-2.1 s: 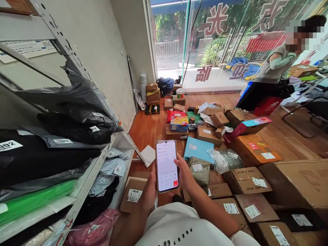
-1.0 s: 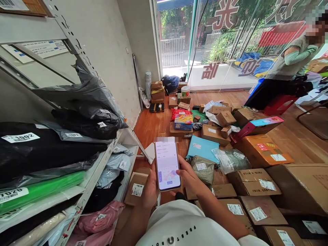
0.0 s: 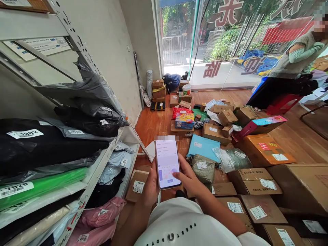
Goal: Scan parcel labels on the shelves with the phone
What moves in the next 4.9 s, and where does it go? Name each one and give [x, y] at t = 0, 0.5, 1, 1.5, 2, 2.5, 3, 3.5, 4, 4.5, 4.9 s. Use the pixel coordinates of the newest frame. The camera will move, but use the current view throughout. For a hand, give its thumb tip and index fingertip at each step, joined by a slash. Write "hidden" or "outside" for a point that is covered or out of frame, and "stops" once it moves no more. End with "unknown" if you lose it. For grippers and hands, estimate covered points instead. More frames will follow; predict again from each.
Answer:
left hand: [152, 166]/[160, 153] [160, 168]/[158, 154] [163, 184]/[159, 153] [162, 168]/[159, 153] [160, 171]/[159, 153] [162, 174]/[159, 154] [162, 174]/[160, 153] [163, 173]/[160, 153] [162, 172]/[160, 153] [166, 171]/[160, 153] [161, 167]/[161, 153]
right hand: [173, 174]/[169, 154] [174, 173]/[168, 154] [170, 166]/[168, 156] [171, 170]/[166, 154] [173, 174]/[167, 155] [172, 174]/[169, 154] [174, 175]/[168, 155] [174, 176]/[169, 155] [173, 174]/[169, 152] [169, 173]/[168, 154] [170, 174]/[168, 154]

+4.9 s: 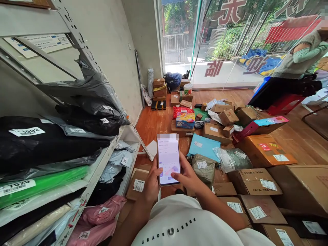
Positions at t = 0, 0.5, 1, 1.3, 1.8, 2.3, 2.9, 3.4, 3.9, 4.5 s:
left hand: [163, 167]/[162, 152] [164, 182]/[160, 153] [165, 166]/[160, 152] [161, 169]/[160, 152] [163, 174]/[160, 153] [163, 172]/[160, 154] [167, 175]/[160, 155] [163, 173]/[162, 154] [161, 168]/[162, 154] [159, 173]/[159, 153]

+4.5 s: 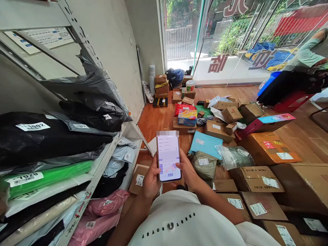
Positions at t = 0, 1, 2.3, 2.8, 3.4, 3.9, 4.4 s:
right hand: [176, 165]/[170, 150] [177, 167]/[171, 152] [174, 166]/[171, 152] [174, 168]/[170, 151] [176, 162]/[169, 150] [173, 176]/[170, 150] [174, 173]/[169, 151]

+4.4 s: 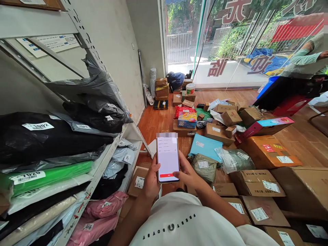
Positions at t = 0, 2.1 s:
smartphone: [168, 159] [161, 168]
flat brown cardboard box with white and blue label: [4, 201] [89, 174]
left hand: [161, 163]/[161, 150] [123, 190]/[84, 208]
right hand: [173, 173]/[169, 151] [158, 151]/[156, 158]

